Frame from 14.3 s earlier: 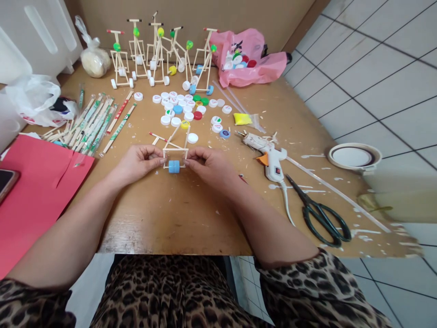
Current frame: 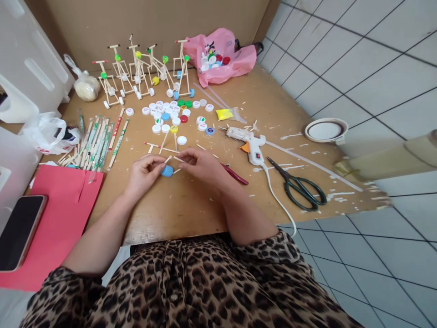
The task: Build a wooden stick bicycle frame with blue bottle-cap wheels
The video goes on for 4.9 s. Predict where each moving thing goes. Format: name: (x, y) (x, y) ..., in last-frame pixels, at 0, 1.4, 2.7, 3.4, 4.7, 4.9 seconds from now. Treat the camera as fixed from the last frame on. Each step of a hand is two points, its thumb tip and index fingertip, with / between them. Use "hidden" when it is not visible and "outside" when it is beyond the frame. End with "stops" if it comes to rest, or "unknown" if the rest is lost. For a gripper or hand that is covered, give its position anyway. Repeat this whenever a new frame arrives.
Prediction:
white hot glue gun: (251, 142) (251, 142) (248, 139) (226, 163) (193, 153) (190, 154)
left hand: (164, 164)/(166, 164) (168, 165)/(166, 163) (169, 167)/(168, 166) stops
right hand: (175, 164)/(174, 161) (176, 162)/(173, 164) (251, 151)/(258, 142) (216, 186)/(212, 179) (184, 167)/(185, 163) (180, 168)/(180, 159)

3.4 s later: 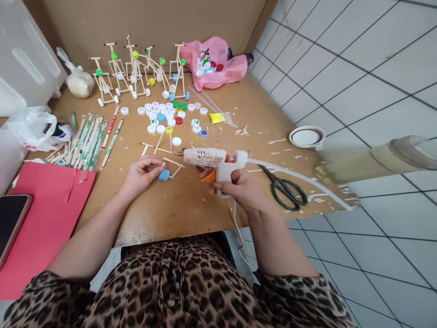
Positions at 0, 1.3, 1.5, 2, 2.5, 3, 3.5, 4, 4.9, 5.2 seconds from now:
white hot glue gun: (220, 163) (190, 152) (186, 153) (187, 154) (208, 147) (236, 148) stops
right hand: (210, 185)/(206, 178) (179, 167)/(180, 162) (175, 167)/(175, 159) (173, 169)/(175, 164) (194, 154)/(196, 154) (229, 144)/(234, 147) (170, 184)/(169, 168) (159, 176)/(158, 170) stops

